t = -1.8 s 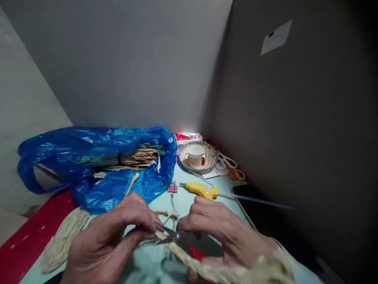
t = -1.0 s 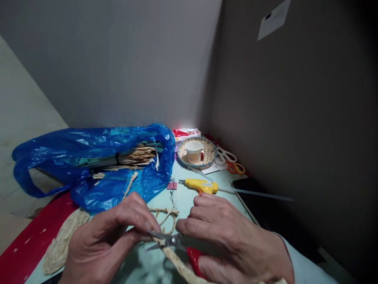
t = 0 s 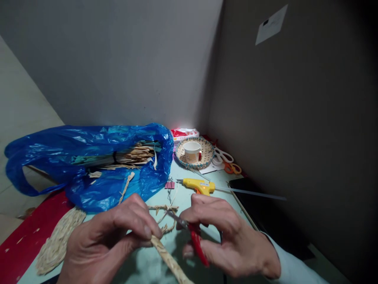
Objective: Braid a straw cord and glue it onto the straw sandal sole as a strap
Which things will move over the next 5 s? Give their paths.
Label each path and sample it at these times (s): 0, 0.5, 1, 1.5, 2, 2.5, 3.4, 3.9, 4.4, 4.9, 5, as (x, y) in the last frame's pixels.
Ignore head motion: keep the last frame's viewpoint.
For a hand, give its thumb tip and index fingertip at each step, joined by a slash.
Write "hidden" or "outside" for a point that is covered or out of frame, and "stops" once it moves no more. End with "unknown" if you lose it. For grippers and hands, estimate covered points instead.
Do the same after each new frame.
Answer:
red-handled scissors: (191, 230) (187, 253) (183, 255) (185, 243) (185, 241) (193, 253) (199, 209) (211, 190) (217, 195) (197, 238) (196, 241)
braided straw cord: (156, 240) (156, 244) (156, 246) (159, 236) (157, 235) (161, 227) (173, 223) (172, 219) (167, 219) (153, 232) (154, 233)
left hand: (150, 232)/(153, 239) (145, 237)/(148, 239) (149, 237)/(150, 238) (151, 224)/(151, 230) (152, 223)/(149, 229) (158, 218)/(152, 222) (172, 220)/(170, 222) (177, 221)/(177, 217) (162, 222)/(167, 222) (146, 227)/(161, 222) (149, 228)/(162, 224)
right hand: (180, 249)/(179, 238) (195, 261)/(185, 252) (180, 274)/(191, 266) (180, 272)/(178, 251) (183, 254)/(184, 254) (185, 277)/(189, 260) (179, 233)/(186, 219) (201, 189)/(215, 216) (197, 204)/(197, 199) (189, 268)/(187, 238) (189, 274)/(184, 239)

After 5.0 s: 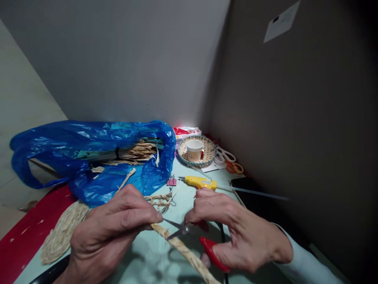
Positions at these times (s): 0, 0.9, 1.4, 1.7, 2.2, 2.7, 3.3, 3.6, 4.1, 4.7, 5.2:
red-handled scissors: (198, 237) (192, 238) (193, 245) (193, 239) (189, 247) (194, 235) (203, 214) (200, 218) (206, 215) (216, 193) (219, 195)
braided straw cord: (157, 227) (162, 230) (160, 231) (160, 230) (163, 231) (164, 232) (166, 229) (167, 226) (176, 223) (178, 220) (181, 222)
left hand: (152, 222)/(166, 219) (163, 223)/(172, 228) (161, 228)/(169, 230) (161, 224)/(168, 229) (164, 227)/(171, 231) (166, 226)/(173, 231) (163, 225)/(171, 225) (164, 224)/(169, 230) (173, 224)/(174, 227) (175, 224)/(179, 239) (182, 224)/(183, 235)
right hand: (192, 269)/(187, 235) (188, 250)/(191, 251) (187, 274)/(190, 246) (188, 258)/(191, 247) (181, 282)/(182, 242) (187, 263)/(187, 236) (194, 246)/(197, 219) (188, 246)/(197, 226) (179, 236)/(184, 225) (201, 192)/(213, 219) (198, 192)/(205, 206)

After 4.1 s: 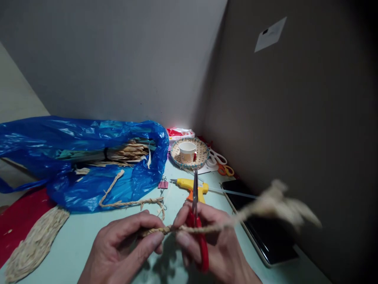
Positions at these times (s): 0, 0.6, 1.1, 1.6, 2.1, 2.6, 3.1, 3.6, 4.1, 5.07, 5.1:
red-handled scissors: (197, 221) (207, 198) (210, 200) (198, 197) (183, 216) (184, 223) (177, 225) (178, 224) (196, 207) (203, 201) (204, 200)
braided straw cord: (166, 230) (168, 227) (171, 229) (170, 226) (146, 199) (157, 208) (161, 212) (161, 215) (164, 215) (169, 224) (170, 224)
left hand: (163, 231)/(163, 234) (165, 231)/(169, 247) (172, 231)/(173, 242) (171, 223)/(166, 229) (147, 200)/(145, 203) (161, 211)/(157, 214) (162, 217)/(160, 213) (164, 221)/(161, 215) (165, 218)/(164, 212) (172, 225)/(175, 233) (172, 225)/(174, 233)
right hand: (168, 245)/(175, 232) (193, 197)/(204, 225) (189, 197)/(197, 212) (186, 190)/(194, 213) (173, 224)/(187, 222) (172, 240)/(185, 226) (177, 233)/(183, 225) (178, 221)/(186, 226) (177, 208)/(181, 210) (176, 211)/(185, 210) (177, 209)/(186, 208)

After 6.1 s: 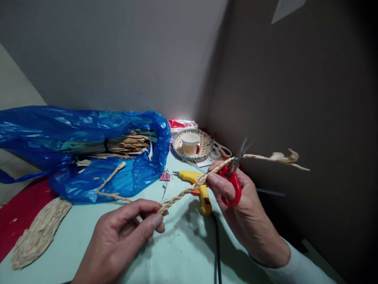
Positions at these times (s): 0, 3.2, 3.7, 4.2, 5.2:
red-handled scissors: (231, 175) (182, 246) (182, 245) (181, 243) (224, 185)
braided straw cord: (164, 209) (160, 210) (163, 216) (164, 221) (172, 216)
left hand: (164, 211)/(163, 213) (158, 210)/(155, 206) (166, 218)/(153, 224) (164, 219)/(154, 228) (169, 214)/(175, 218)
right hand: (209, 174)/(211, 172) outside unknown

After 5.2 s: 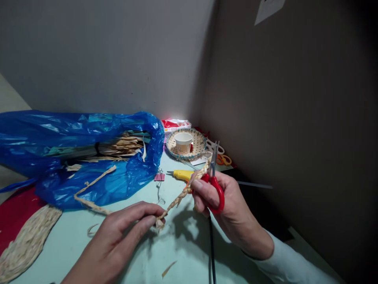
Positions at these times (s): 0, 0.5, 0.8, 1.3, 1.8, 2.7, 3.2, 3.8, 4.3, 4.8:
red-handled scissors: (213, 182) (206, 186) (200, 193) (183, 232) (176, 245) (178, 244) (176, 247) (178, 238) (174, 238) (204, 191)
braided straw cord: (162, 216) (152, 228) (158, 217) (145, 207) (144, 209) (149, 213) (143, 211) (151, 218) (152, 212) (162, 226)
right hand: (189, 181)/(196, 199) (183, 186)/(194, 205) (172, 200)/(182, 209) outside/(174, 272) outside outside outside outside/(167, 274) outside/(173, 267) (178, 195)/(183, 206)

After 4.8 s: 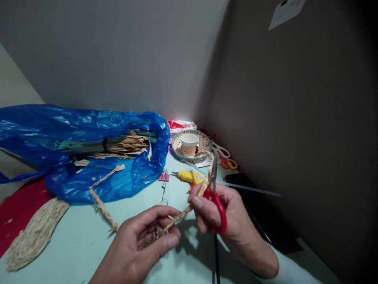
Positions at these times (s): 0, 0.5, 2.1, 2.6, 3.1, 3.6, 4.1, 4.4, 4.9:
red-handled scissors: (214, 194) (227, 178) (182, 229) (181, 228) (180, 230) (180, 236) (177, 243) (177, 247) (177, 243)
braided straw cord: (170, 226) (175, 229) (162, 218) (164, 219) (166, 218) (164, 217) (159, 212) (162, 215) (162, 212)
left hand: (182, 228)/(179, 220) (177, 234)/(175, 240) (170, 222)/(163, 211) (172, 223)/(165, 214) (173, 227)/(168, 220) (170, 224)/(169, 220) (167, 218)/(163, 222) (168, 219)/(164, 221) (169, 215)/(165, 217)
right hand: (188, 196)/(192, 208) (205, 173)/(204, 186) (178, 223)/(180, 213) (180, 225)/(178, 213) (179, 227)/(177, 217) (160, 249)/(176, 240) (154, 258)/(171, 247) outside/(168, 250) (150, 275)/(170, 242)

